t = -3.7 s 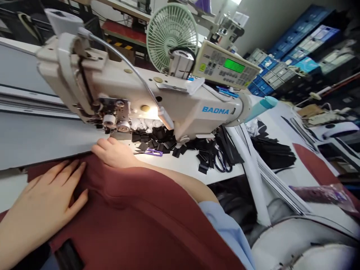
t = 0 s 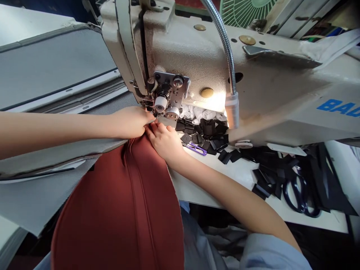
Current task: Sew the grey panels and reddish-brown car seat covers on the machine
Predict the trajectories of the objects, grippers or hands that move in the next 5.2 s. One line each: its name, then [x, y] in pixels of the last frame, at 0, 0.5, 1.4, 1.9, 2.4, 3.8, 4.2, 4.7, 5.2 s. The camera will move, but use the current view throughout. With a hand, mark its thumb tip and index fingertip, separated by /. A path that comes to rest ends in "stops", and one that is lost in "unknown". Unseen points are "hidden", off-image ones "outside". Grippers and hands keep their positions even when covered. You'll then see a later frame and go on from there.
reddish-brown seat cover piece: [124, 210] [144, 216] [138, 219] [141, 195] [143, 171] [148, 145] [151, 135] hidden hidden
grey fabric panel with plastic strips: [62, 101] [61, 152] [52, 154] [10, 180] [41, 172] [79, 135] [81, 130] [85, 143] [82, 131]
left hand: [141, 125]/[149, 125] [146, 134]/[153, 129] [138, 164]/[143, 145] [121, 117]/[126, 108] [126, 172]/[137, 155] [139, 146]/[148, 140] [148, 135]/[151, 131] [135, 141]/[151, 136] [142, 130]/[153, 127]
right hand: [152, 136]/[147, 126] [144, 141]/[142, 134] [145, 160]/[139, 153] unknown

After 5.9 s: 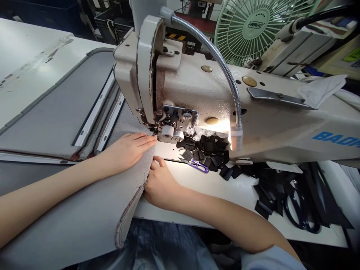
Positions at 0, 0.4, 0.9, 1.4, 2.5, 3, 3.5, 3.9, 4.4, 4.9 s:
reddish-brown seat cover piece: hidden hidden hidden hidden hidden [145, 170] [142, 136] [138, 148] [150, 153] [150, 159]
grey fabric panel with plastic strips: [79, 157] [78, 156] [76, 157] [76, 159] [86, 134] [84, 120] [72, 123] [72, 120] [78, 121] [81, 119]
left hand: [142, 148]/[157, 142] [141, 147]/[156, 138] [144, 145]/[155, 137] [143, 152]/[155, 144] [147, 134]/[147, 132] [144, 122]/[144, 127] [125, 146]/[135, 124] [127, 137]/[132, 119] [145, 159]/[149, 154] [146, 156]/[146, 159]
right hand: [142, 185]/[142, 184] [142, 184]/[142, 184] [144, 182]/[144, 183] [139, 186]/[142, 192] [147, 169]/[149, 171] [151, 155]/[152, 157] [132, 159]/[132, 161] [136, 171]/[129, 163] [142, 169]/[142, 169] [142, 171]/[141, 170]

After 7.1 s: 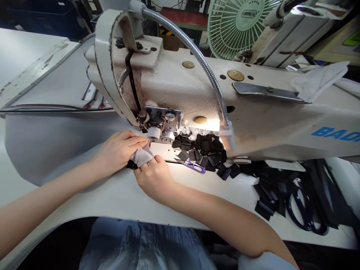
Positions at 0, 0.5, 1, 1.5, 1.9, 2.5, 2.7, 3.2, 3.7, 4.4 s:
grey fabric panel with plastic strips: [70, 116] [67, 115] [71, 115] [69, 116] [67, 114] [69, 108] stops
left hand: [137, 146]/[147, 143] [136, 144]/[147, 141] [134, 140]/[132, 143] [131, 143]/[146, 142] [136, 142]/[148, 141] [136, 141]/[142, 146] [135, 139]/[143, 141] [141, 144]/[140, 138] [137, 144]/[136, 139] [140, 143]/[139, 137]
right hand: [142, 168]/[142, 175] [142, 166]/[142, 171] [139, 161]/[136, 154] [145, 164]/[144, 170] [145, 159]/[143, 164] [146, 157]/[146, 163] [147, 156]/[147, 162] [131, 153]/[133, 147] [138, 156]/[137, 150] [152, 141]/[151, 142]

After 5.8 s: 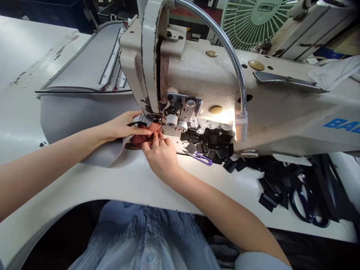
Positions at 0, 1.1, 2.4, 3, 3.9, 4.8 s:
grey fabric panel with plastic strips: [90, 97] [88, 96] [88, 96] [88, 93] [96, 103] [75, 76]
left hand: [154, 134]/[154, 125] [149, 141]/[159, 139] [143, 128]/[155, 132] [145, 127]/[157, 134] unknown
right hand: [149, 145]/[150, 145] [159, 153]/[157, 158] [156, 145]/[154, 145] [157, 146]/[155, 143] [143, 137]/[139, 138] [137, 163]/[139, 150]

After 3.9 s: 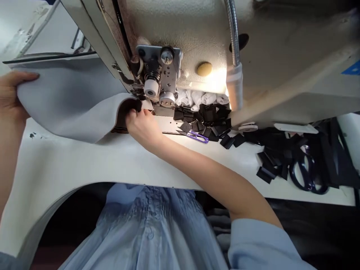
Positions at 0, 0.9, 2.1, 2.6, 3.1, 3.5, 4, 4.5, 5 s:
grey fabric panel with plastic strips: [70, 83] [33, 47] [34, 58] [32, 48] [27, 41] [26, 32] [31, 37] [36, 31] [44, 35]
right hand: [133, 120]/[130, 122] [130, 146]/[131, 134] [125, 147]/[128, 129] [123, 145]/[127, 124] [129, 135]/[130, 122] [131, 135]/[132, 120] [149, 123]/[151, 120] [149, 123]/[149, 118] [150, 121]/[148, 119]

